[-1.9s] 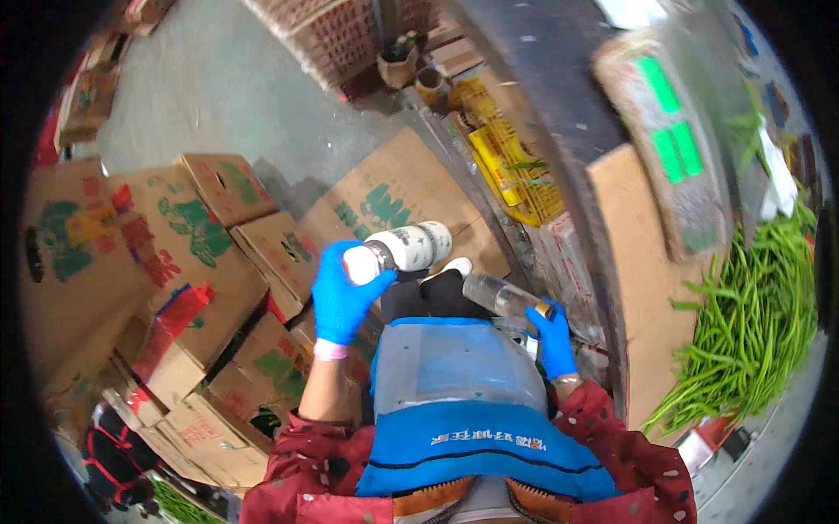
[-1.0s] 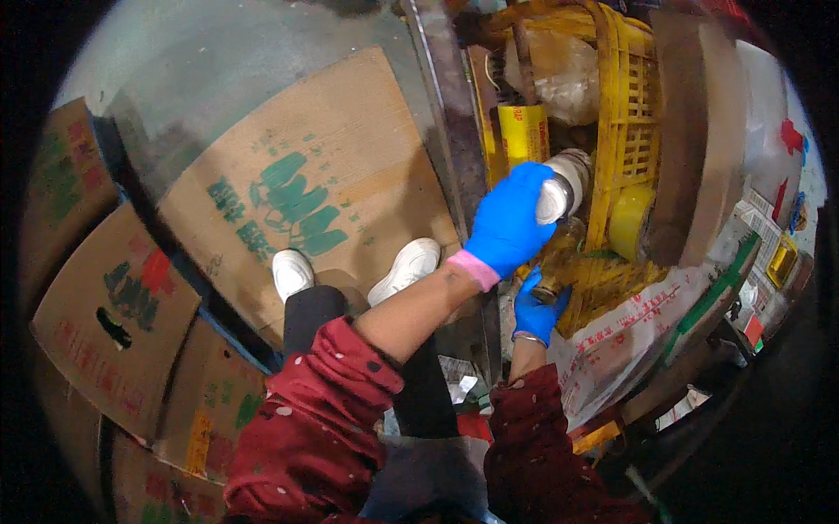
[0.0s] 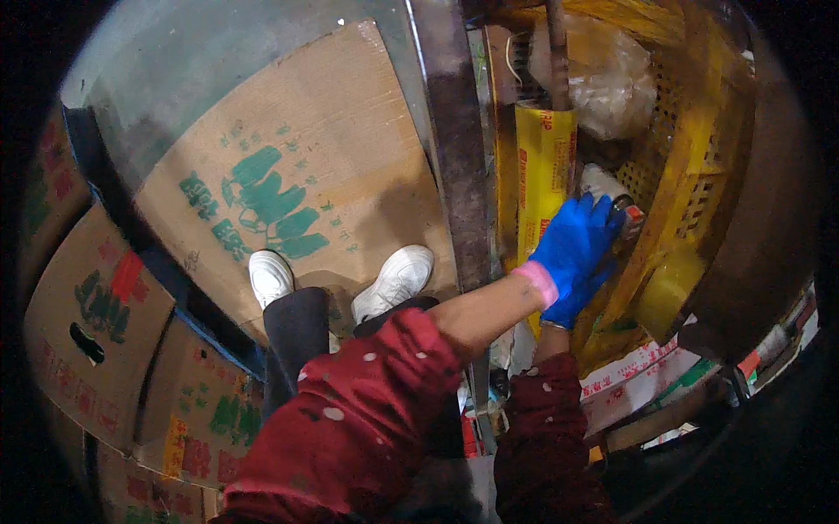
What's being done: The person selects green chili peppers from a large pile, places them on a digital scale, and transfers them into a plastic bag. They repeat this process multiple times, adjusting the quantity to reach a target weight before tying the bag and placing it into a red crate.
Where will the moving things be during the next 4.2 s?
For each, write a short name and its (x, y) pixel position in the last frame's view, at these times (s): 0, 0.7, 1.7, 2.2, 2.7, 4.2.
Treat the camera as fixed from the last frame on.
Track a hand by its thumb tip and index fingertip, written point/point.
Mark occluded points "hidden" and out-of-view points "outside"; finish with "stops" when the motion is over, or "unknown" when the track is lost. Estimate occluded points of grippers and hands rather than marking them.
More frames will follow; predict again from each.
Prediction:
right hand: (582, 258)/(581, 248) (413, 448)/(417, 426) outside unknown

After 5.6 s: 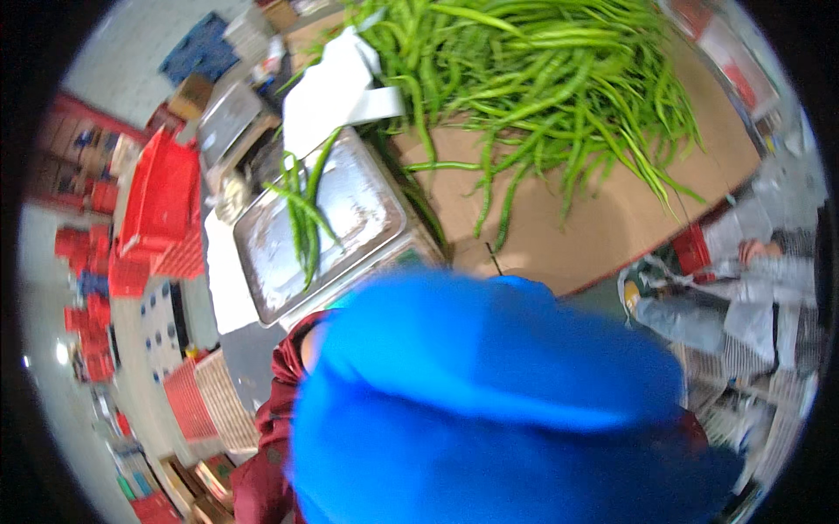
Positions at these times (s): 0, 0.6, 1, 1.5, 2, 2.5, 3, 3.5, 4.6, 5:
white plastic bag: (332, 92) (331, 100) (319, 94) (105, 234) (228, 282) stops
small bunch of green chili peppers: (303, 210) (303, 210) (303, 210) (303, 210) (303, 210) (303, 210) (303, 210) (303, 210) (303, 210) (305, 189)
light green chili pepper: hidden hidden hidden hidden hidden hidden (482, 188) (476, 179) (433, 198) (350, 176)
left hand: (550, 417)/(578, 403) (247, 365)/(242, 353) (264, 356)/(258, 346) (208, 343)/(207, 323) (247, 350)/(245, 345) (238, 405)/(254, 388) outside (287, 302)/(306, 298) (402, 282)/(408, 270) (330, 195)/(289, 189)
right hand: (503, 296)/(492, 285) (361, 87)/(390, 75) (323, 40)/(337, 31) (62, 201)/(69, 190) (195, 214)/(198, 197) (308, 130)/(301, 119) (495, 258)/(489, 243) (461, 216)/(472, 209) (462, 249)/(449, 242) (373, 202)/(375, 180)

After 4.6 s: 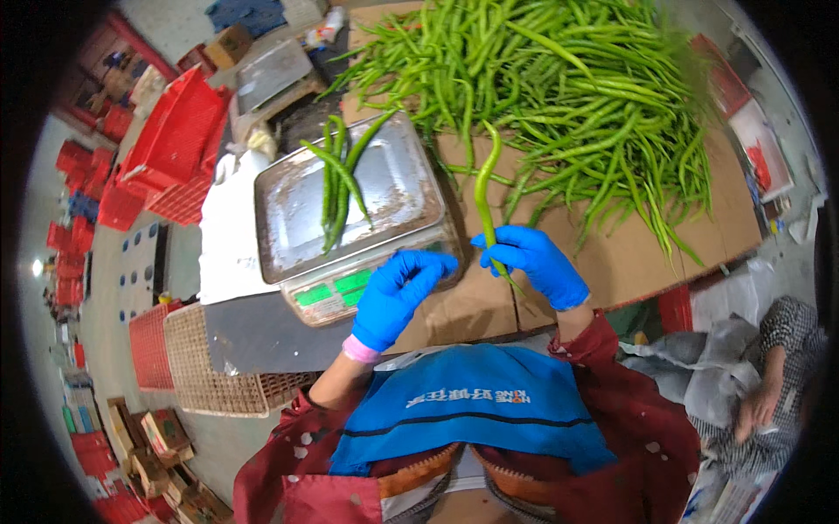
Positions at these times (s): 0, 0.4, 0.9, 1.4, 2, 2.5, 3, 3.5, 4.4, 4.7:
small bunch of green chili peppers: (338, 177) (345, 157) (358, 184) (353, 183) (354, 178) (358, 171) (374, 163) stops
light green chili pepper: (484, 196) (403, 155) (382, 157) (381, 168) (383, 157) stops
curved green chili pepper: (553, 47) (553, 47) (553, 47) (553, 47) (553, 47) (553, 47) (551, 49) (513, 205) (298, 208) (302, 212)
bunch of long green chili peppers: hidden hidden hidden hidden hidden hidden hidden hidden (595, 58) (550, 153)
left hand: (430, 269)/(436, 260) (368, 170)/(326, 153) (359, 190)/(344, 168) (324, 217)/(326, 203) (357, 201)/(363, 190) (366, 195)/(359, 184) (358, 211)/(349, 192) (467, 235)/(456, 179) (310, 204)/(293, 184) (443, 181)/(441, 137)
right hand: (493, 252)/(478, 243) (414, 187)/(419, 167) (397, 191)/(387, 183) (389, 201)/(392, 183) (374, 212)/(385, 190) (381, 219)/(389, 196) (567, 76)/(585, 55) (583, 193)/(565, 150) (617, 73)/(614, 57) (613, 140)/(602, 123)

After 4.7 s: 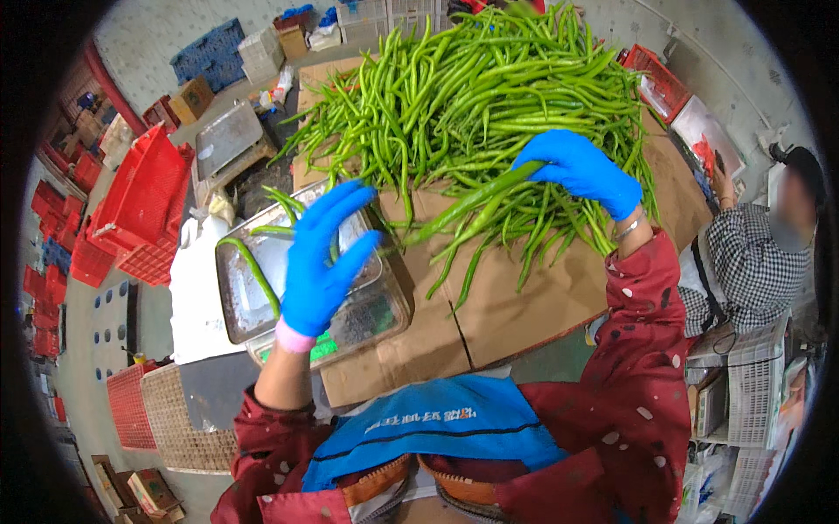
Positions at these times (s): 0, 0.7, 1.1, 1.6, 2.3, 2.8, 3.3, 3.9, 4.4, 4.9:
curved green chili pepper: (258, 275) (258, 275) (258, 275) (258, 275) (258, 275) (258, 275) (258, 275) (258, 275) (247, 261) (273, 270)
bunch of long green chili peppers: (475, 200) (358, 255) (387, 234) (433, 246) (369, 260) (401, 278) (354, 260) (316, 255) (277, 270) (277, 270)
left hand: (370, 243)/(365, 204) (376, 287)/(391, 270) (392, 282)/(405, 257) (438, 284)/(449, 267) (386, 277)/(401, 265) (412, 279)/(428, 268) (374, 288)/(388, 262) (340, 250)/(345, 241) (267, 267)/(255, 261) (199, 307)/(192, 300)
right hand: (534, 177)/(521, 163) (488, 220)/(494, 200) (527, 176)/(533, 189) (486, 230)/(489, 239) (518, 221)/(515, 219) (435, 255)/(412, 240) (461, 260)/(452, 252) (367, 265)/(363, 231) (318, 237)/(321, 214) (398, 228)/(390, 212)

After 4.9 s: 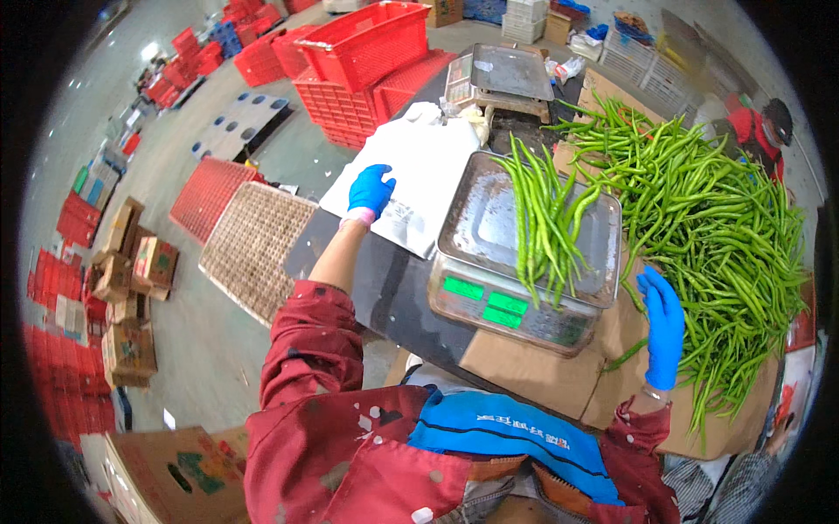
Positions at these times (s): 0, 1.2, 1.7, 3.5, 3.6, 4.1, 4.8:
white plastic bag: (406, 177) (367, 191) (366, 210) (680, 268) (690, 382) (619, 403) (646, 362)
off-white work gloves: (472, 118) (472, 118) (470, 135) hidden (483, 127) stops
left hand: (394, 180)/(390, 168) (341, 209)/(343, 196) (359, 240)/(357, 226) (528, 141)/(545, 105) (571, 228)/(605, 187) (591, 381)/(599, 380) (409, 265)/(416, 260)
right hand: (650, 288)/(647, 270) (434, 148)/(437, 136) (477, 125)/(482, 124) unknown

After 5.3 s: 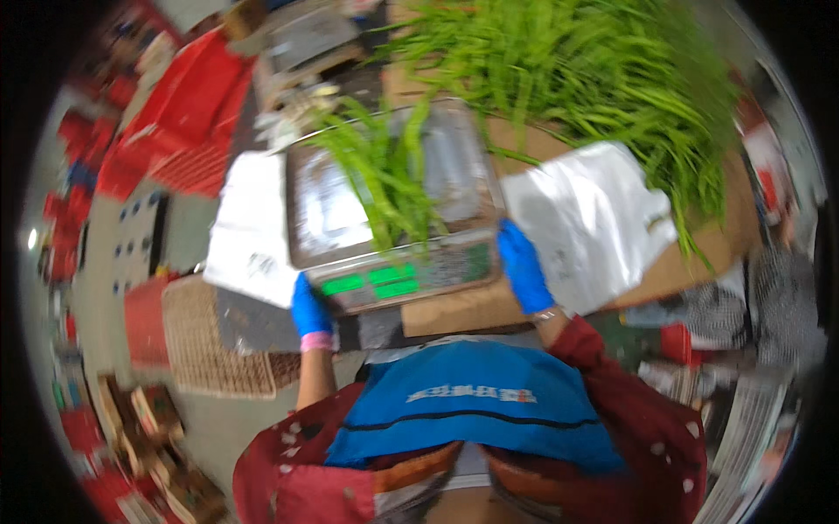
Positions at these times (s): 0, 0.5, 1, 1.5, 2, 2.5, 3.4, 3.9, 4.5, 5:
white plastic bag: (587, 223) (590, 223) (574, 250) (554, 258) (554, 279) (548, 278) (565, 310) (580, 282) (578, 231) (578, 231)
digital scale with green displays: (393, 207) (376, 207) (386, 205) stops
long green chili pepper: hidden hidden hidden hidden hidden hidden (566, 225) (705, 118) (660, 168) (468, 187)
left hand: (303, 274)/(318, 274) (284, 274)/(292, 263) (476, 309)/(481, 279) (515, 287)/(496, 249) (535, 226)/(521, 189) (524, 222)/(513, 188) (533, 281)/(531, 266) (556, 233)/(551, 213) (558, 210)/(553, 188) (413, 262)/(420, 237)
right hand: (501, 238)/(501, 222) (516, 265)/(534, 235) (521, 266)/(530, 251) (621, 271)/(623, 269) (601, 313)/(603, 316) (624, 449)/(628, 445) (587, 220)/(577, 208) (715, 123)/(706, 103) (704, 182)/(702, 157) (451, 176)/(425, 167)

